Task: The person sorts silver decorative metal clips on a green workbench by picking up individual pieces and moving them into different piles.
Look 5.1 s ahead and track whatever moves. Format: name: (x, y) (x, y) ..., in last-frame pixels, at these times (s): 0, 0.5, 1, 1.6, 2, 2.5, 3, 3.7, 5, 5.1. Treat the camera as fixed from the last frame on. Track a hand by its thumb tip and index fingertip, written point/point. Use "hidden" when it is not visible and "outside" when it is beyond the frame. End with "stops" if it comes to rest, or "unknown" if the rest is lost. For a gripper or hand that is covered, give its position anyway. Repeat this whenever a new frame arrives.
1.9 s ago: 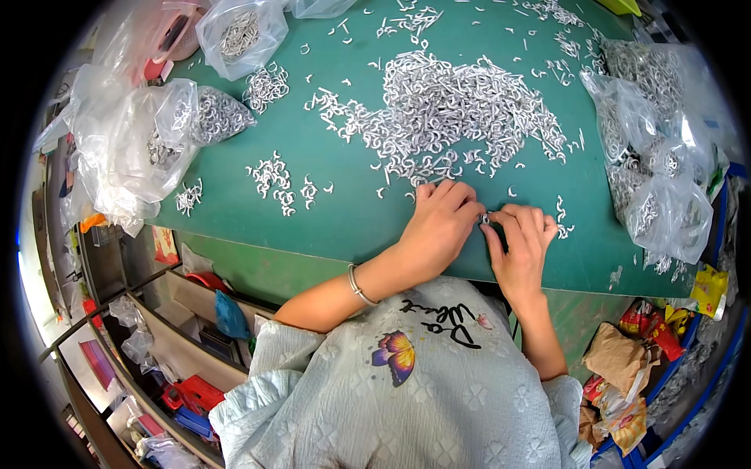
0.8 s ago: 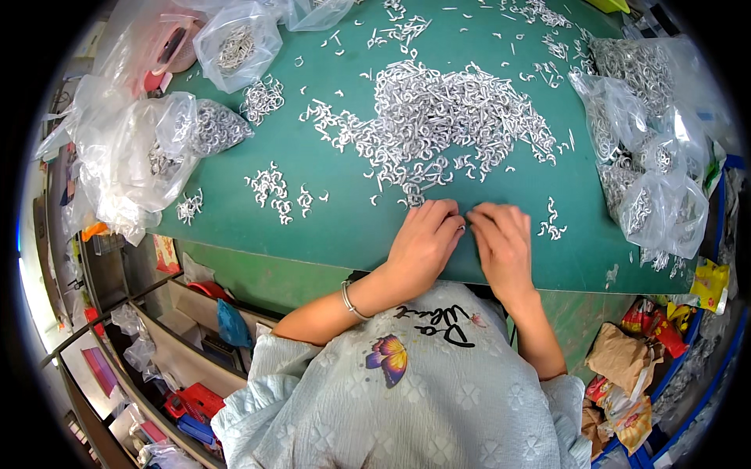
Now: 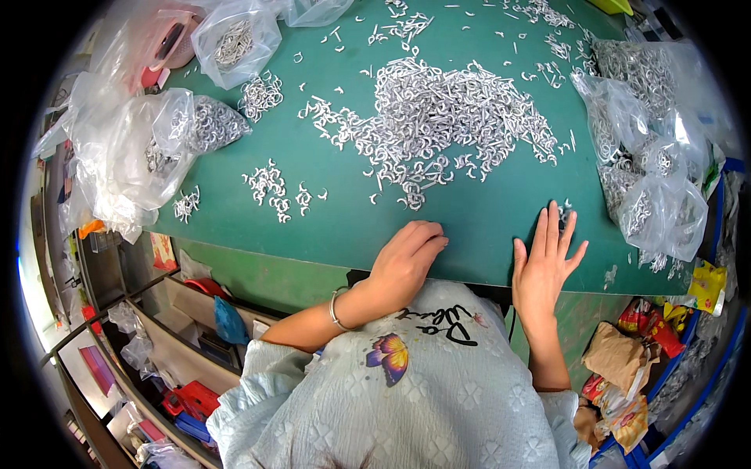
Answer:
loose group of small silver clips: (563, 215) (561, 219) (550, 227) stops
left hand: (438, 250)/(444, 240) (434, 250)/(439, 240) (439, 258)/(441, 246) (441, 256)/(444, 237) (446, 255)/(448, 237) (444, 254)/(446, 240) (415, 250)/(422, 238) (445, 259)/(457, 246) (318, 206)/(320, 199) (317, 206)/(318, 198)
right hand: (513, 242)/(538, 207) (496, 247)/(529, 210) (463, 255)/(480, 200) (466, 281)/(486, 227) (476, 286)/(484, 238) (481, 263)/(493, 218) (456, 220)/(469, 174) (473, 256)/(474, 215) (520, 171)/(542, 137) (504, 181)/(526, 143)

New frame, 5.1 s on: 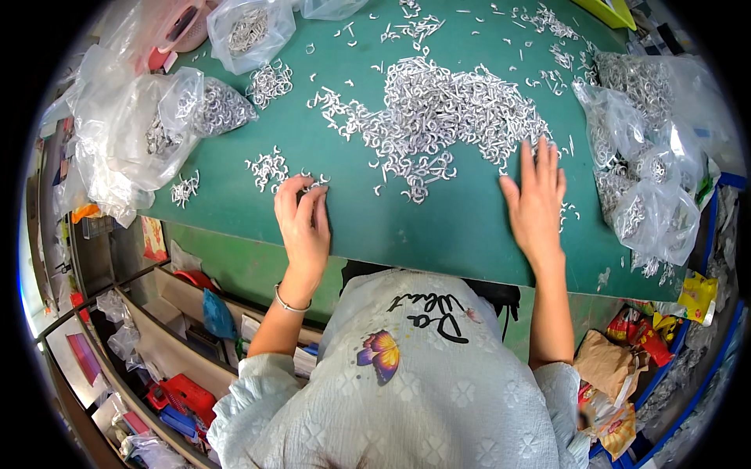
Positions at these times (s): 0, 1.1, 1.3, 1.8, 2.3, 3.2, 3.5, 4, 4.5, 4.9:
left hand: (318, 198)/(320, 189) (432, 232)/(454, 204) (444, 213)/(457, 189) (451, 238)/(461, 223) (452, 242)/(461, 227) (481, 266)/(489, 243) (447, 252)/(453, 241) (373, 219)/(373, 203) (437, 239)/(447, 218) (484, 255)/(502, 239)
right hand: (502, 182)/(525, 146) (497, 242)/(512, 202) (492, 236)/(496, 206) (501, 247)/(503, 230) (493, 242)/(499, 231) (506, 241)/(511, 228) (490, 231)/(493, 212) (486, 223)/(491, 201) (481, 271)/(497, 225) (533, 250)/(522, 219)

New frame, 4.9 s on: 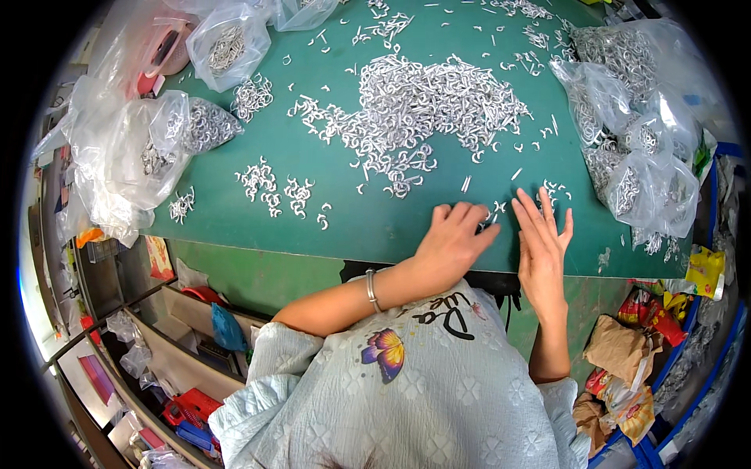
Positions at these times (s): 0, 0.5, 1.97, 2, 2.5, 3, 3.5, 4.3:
left hand: (478, 245)/(493, 227) (454, 260)/(471, 239) (461, 214)/(467, 200) (459, 213)/(465, 198) (452, 226)/(473, 192) (468, 243)/(488, 222) (440, 232)/(449, 217) (465, 203)/(479, 176)
right hand: (527, 236)/(512, 205) (509, 238)/(494, 212) (481, 231)/(501, 184) (477, 238)/(496, 190) (491, 218)/(495, 173) (498, 196)/(493, 159) (483, 244)/(500, 193) (529, 176)/(546, 141)

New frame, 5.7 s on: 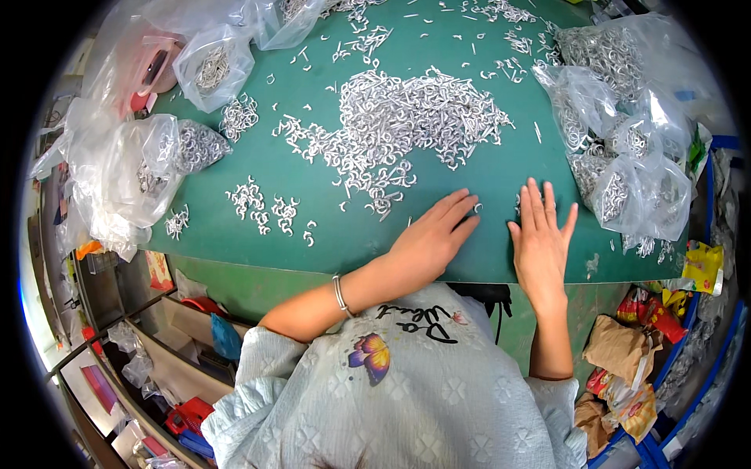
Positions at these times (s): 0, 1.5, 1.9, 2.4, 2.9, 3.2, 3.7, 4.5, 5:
left hand: (443, 241)/(477, 218) (446, 236)/(461, 211) (457, 236)/(475, 213) (459, 238)/(466, 213) (454, 242)/(465, 223) (462, 238)/(474, 216) (471, 241)/(470, 206) (432, 311)/(444, 308) (432, 269)/(452, 279)
right hand: (516, 223)/(527, 188) (486, 249)/(483, 210) (498, 248)/(498, 216) (477, 268)/(479, 231) (495, 239)/(494, 206) (489, 251)/(489, 220) (486, 245)/(484, 215) (458, 269)/(450, 230) (437, 304)/(423, 281)

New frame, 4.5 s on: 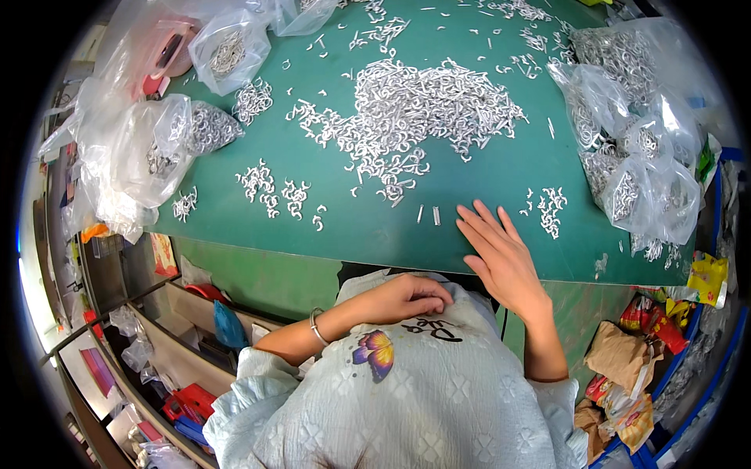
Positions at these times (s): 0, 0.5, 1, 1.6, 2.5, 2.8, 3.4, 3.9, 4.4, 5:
single straight silver pin: (420, 213) (420, 213) (420, 213) (420, 213) (420, 213) (420, 213) (423, 219) (424, 226) (430, 214) (447, 241)
small cluster of curved silver clips: (295, 197) (295, 197) (295, 197) (295, 197) (276, 177) (274, 179) hidden hidden hidden hidden
left hand: (439, 304)/(451, 301) (441, 261)/(460, 273) (355, 278)/(374, 262) (300, 216)/(308, 196) (299, 173)/(282, 157) (292, 171)/(277, 152) (417, 240)/(419, 215) (413, 269)/(412, 260) (418, 221)/(419, 214) (431, 248)/(436, 232)
right hand: (467, 261)/(461, 222) (445, 296)/(431, 271) (456, 220)/(447, 193) (477, 209)/(470, 191) (460, 217)/(461, 197) (436, 235)/(435, 206) (450, 240)/(444, 206) (456, 237)/(451, 214) (472, 232)/(469, 216) (443, 248)/(443, 235)

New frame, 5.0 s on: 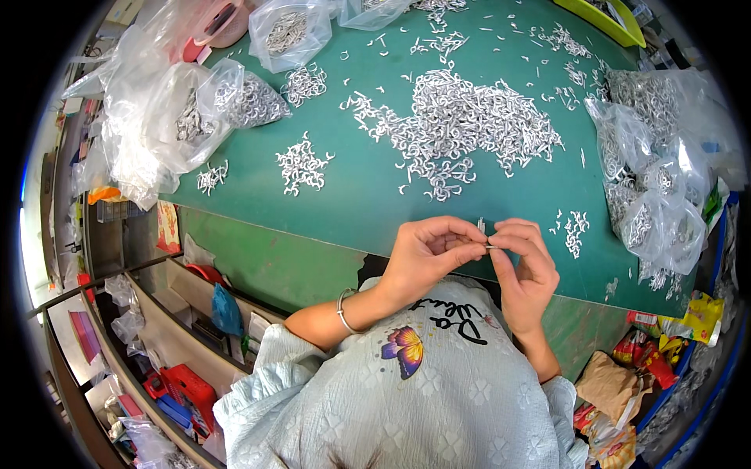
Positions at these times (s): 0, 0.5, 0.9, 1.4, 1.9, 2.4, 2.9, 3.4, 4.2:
left hand: (475, 250)/(481, 236) (476, 251)/(479, 236) (472, 240)/(480, 231) (543, 31)/(542, 22) (456, 269)/(465, 267) (447, 207)/(456, 189) (433, 195)/(438, 179) (447, 196)/(456, 178) (460, 230)/(473, 211)
right hand: (485, 253)/(488, 239) (489, 251)/(491, 239) (496, 240)/(498, 229) (509, 235)/(506, 228) (492, 242)/(492, 219) (467, 214)/(463, 189) (503, 220)/(500, 203) (500, 223)/(501, 200) (523, 256)/(530, 225)

